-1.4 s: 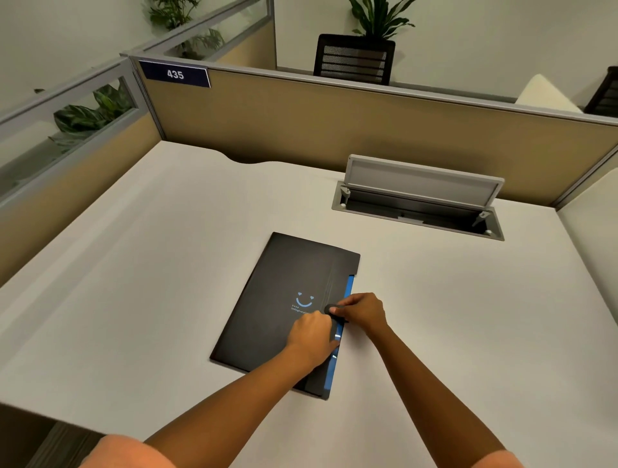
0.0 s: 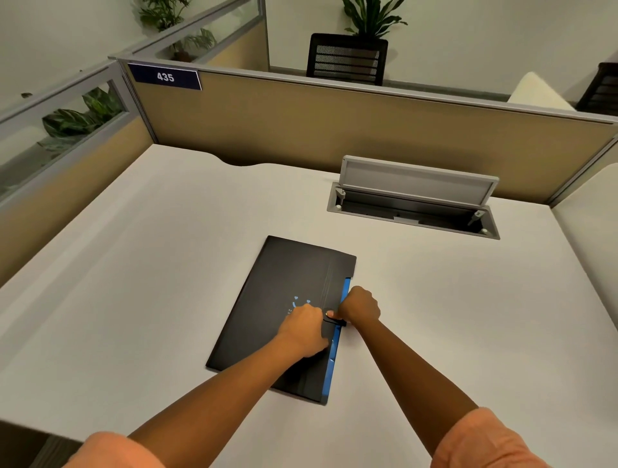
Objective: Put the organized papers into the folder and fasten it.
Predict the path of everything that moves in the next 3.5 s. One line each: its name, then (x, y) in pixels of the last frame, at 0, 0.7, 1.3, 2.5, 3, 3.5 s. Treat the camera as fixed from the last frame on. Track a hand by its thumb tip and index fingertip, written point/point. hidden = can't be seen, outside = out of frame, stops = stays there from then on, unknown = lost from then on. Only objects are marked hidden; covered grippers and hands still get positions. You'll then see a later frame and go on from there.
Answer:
black folder with blue smiley: (286, 314) (286, 315) (286, 309) (279, 208) (283, 202) (282, 202)
left hand: (325, 336)/(315, 336) (292, 319)/(248, 292) (294, 311)/(248, 287) (270, 224)/(235, 208) (273, 228)/(251, 210) (275, 224)/(253, 211)
right hand: (327, 309)/(348, 304) (335, 327)/(348, 321) (315, 330)/(325, 315) (297, 233)/(320, 218) (299, 226)/(319, 214) (292, 238)/(309, 219)

